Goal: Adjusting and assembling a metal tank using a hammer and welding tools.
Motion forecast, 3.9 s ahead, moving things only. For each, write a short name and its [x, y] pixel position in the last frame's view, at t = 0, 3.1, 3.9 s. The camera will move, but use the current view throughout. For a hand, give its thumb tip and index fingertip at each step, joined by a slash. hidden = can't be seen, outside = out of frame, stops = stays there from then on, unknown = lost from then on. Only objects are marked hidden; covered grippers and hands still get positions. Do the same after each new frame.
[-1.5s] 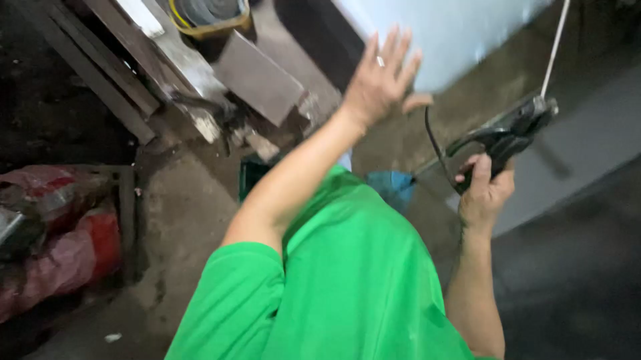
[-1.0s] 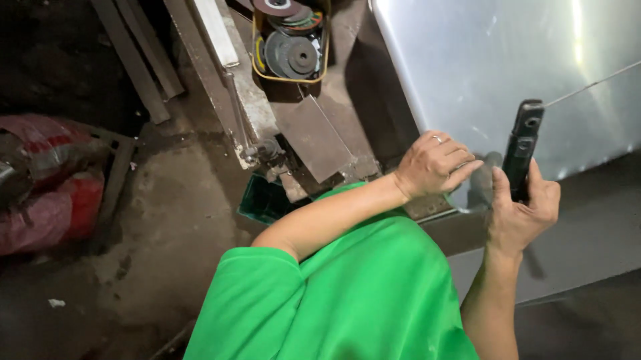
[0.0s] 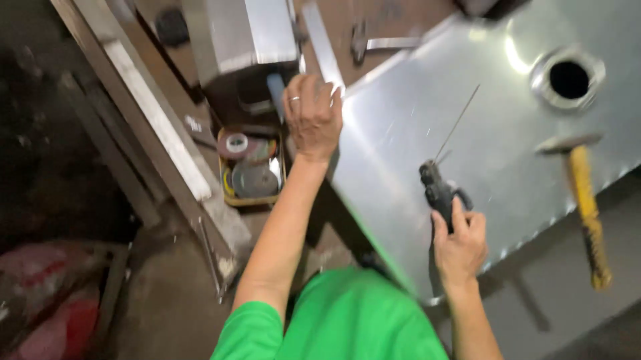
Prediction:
black welding electrode holder with rod: [441, 195] hidden [419, 169]
left hand: [338, 96]/[332, 92] outside outside

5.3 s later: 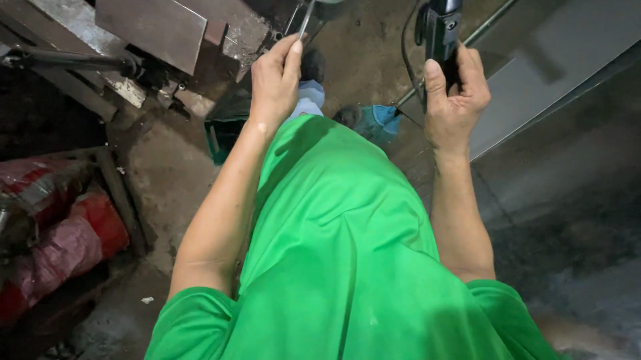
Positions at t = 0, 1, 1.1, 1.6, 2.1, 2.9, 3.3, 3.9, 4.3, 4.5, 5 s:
black welding electrode holder with rod: [441, 35] [455, 54] [448, 54] [447, 58] [436, 60] [425, 60] [428, 63] [418, 52] outside [424, 28] [422, 98]
green-handled screwdriver: [298, 38] [335, 20] [335, 19] [339, 11] [328, 8] [301, 64] [308, 10] [316, 8] [311, 20] [340, 26] [389, 66]
left hand: [297, 45]/[300, 35] [340, 27]/[346, 12] [340, 27]/[346, 12] [339, 21]/[335, 6] [331, 16]/outside [338, 3]/[341, 21] [312, 15]/[312, 0] [318, 15]/[325, 6] [310, 26]/[311, 17] [340, 30]/[345, 26] [389, 23]/[394, 24]
right hand: [428, 61]/[445, 41] [439, 84]/[457, 70] [434, 86]/[452, 71] [434, 90]/[450, 76] [424, 92]/[438, 75] [416, 92]/[432, 70] [422, 94]/[435, 74] [414, 86]/[424, 63] outside [391, 44]/[400, 29] [393, 106]/[401, 99]

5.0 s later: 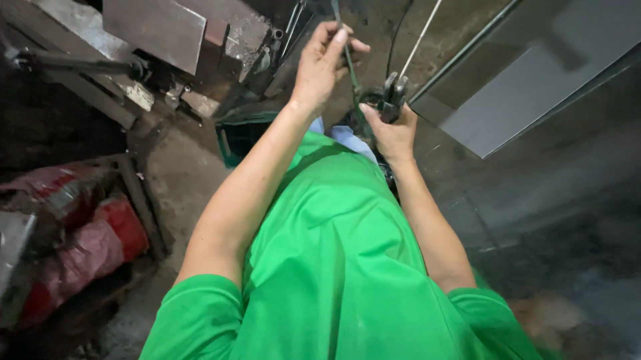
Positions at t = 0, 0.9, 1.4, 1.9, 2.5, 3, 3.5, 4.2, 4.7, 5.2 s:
black welding electrode holder with rod: [391, 98] [400, 91] [426, 100] [464, 151] [513, 151] [507, 134] [452, 119] [426, 124] [384, 133] [354, 131]
green-handled screwdriver: [352, 72] [369, 74] [375, 79] [385, 99] [408, 107] [334, 66] [361, 80] [334, 107] [334, 113] [325, 93]
left hand: [342, 33]/[349, 32] [367, 36]/[373, 41] [366, 35]/[375, 48] [366, 34]/[379, 44] [405, 66]/[387, 49] [366, 5]/[364, 10] [380, 6]/outside [341, 62]/[322, 57] [349, 72]/[337, 63] [324, 58]/[333, 43]
right hand: [364, 109]/[371, 101] [379, 100]/[379, 98] [390, 94]/[400, 107] [422, 138]/[428, 154] [448, 136]/[462, 152] [443, 140]/[459, 133] [435, 144]/[436, 127] [374, 141]/[388, 139] [347, 153]/[361, 136] [334, 150]/[346, 118]

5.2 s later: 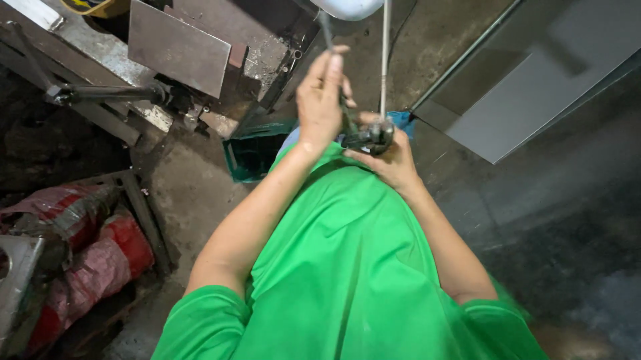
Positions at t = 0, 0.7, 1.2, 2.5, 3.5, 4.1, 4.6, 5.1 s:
black welding electrode holder with rod: [369, 137] [402, 122] [405, 119] [425, 121] [426, 104] [441, 112] [421, 122] [392, 134]
green-handled screwdriver: [342, 98] [332, 51] [334, 52] [299, 90] [318, 26] [361, 137] [366, 114] [355, 106]
left hand: [343, 64]/[352, 49] [332, 53]/[336, 41] [336, 52]/[339, 44] [343, 40]/[342, 23] outside/[352, 10] [372, 66]/[357, 79] [386, 84]/[363, 73] [371, 81]/[366, 73]
right hand: [347, 156]/[361, 123] [366, 135]/[382, 114] [365, 132]/[381, 114] [381, 128]/[398, 116] [391, 118]/[404, 108] [421, 123]/[424, 114] [380, 137]/[397, 131] [362, 146]/[369, 129]

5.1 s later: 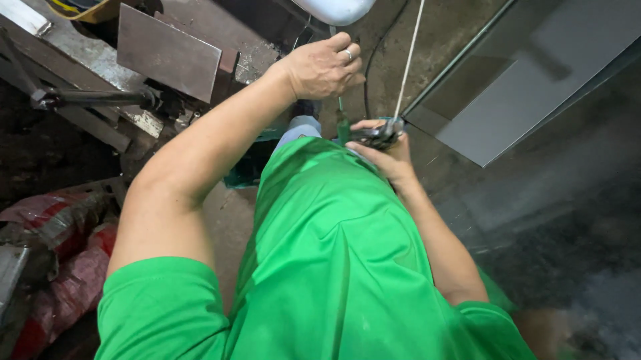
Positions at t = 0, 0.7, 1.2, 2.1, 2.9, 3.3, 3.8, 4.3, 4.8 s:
black welding electrode holder with rod: [379, 134] [383, 149] [396, 147] [407, 95] [468, 158] [489, 113] [437, 107] [440, 140] [435, 157]
green-handled screwdriver: [340, 108] [349, 117] [342, 118] [325, 94] [355, 107] [348, 125] [338, 135] [346, 133] [339, 143]
left hand: [355, 82]/[350, 75] [368, 86]/[348, 78] [357, 39]/[358, 29] [331, 15]/[345, 13] [373, 61]/[343, 60] [368, 86]/[340, 72] [362, 105]/[336, 85] [353, 115]/[327, 87] [344, 116]/[323, 85]
right hand: [349, 148]/[356, 130] [347, 157]/[365, 151] [356, 156]/[365, 148] [318, 146]/[348, 74] [441, 183]/[418, 139] [463, 127]/[461, 106] [415, 116]/[410, 119] [405, 172]/[408, 115] [383, 170]/[391, 141]

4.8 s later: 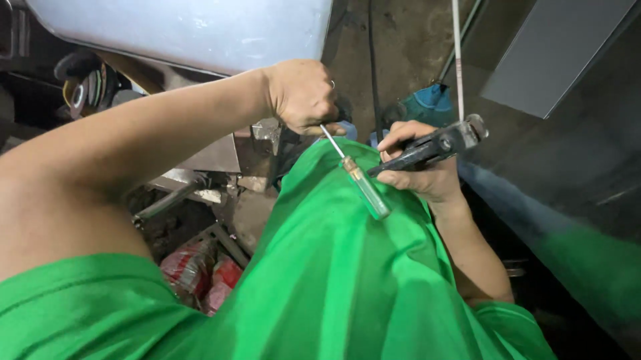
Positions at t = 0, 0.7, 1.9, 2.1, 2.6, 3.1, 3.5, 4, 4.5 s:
black welding electrode holder with rod: [436, 147] [451, 146] [438, 70] [431, 64] [281, 98] [146, 172] [134, 173] [101, 166] [132, 153]
green-handled screwdriver: [346, 160] [364, 172] [377, 173] [374, 166] [288, 181] [185, 206] [189, 200] [181, 181] [190, 170]
left hand: [338, 134]/[308, 114] [346, 145]/[310, 128] [359, 143]/[330, 125] [353, 137]/[326, 116] [253, 164]/[256, 163] [206, 213]/[226, 214] [204, 204]/[222, 203] [194, 184]/[213, 192] [196, 156]/[209, 137]
right hand: [382, 183]/[383, 147] [445, 169]/[445, 141] [409, 98]/[406, 78] [403, 89]/[400, 83] [278, 130]/[273, 108] [168, 176]/[132, 156] [150, 176]/[118, 166] [116, 173]/[91, 158] [145, 158]/[117, 143]

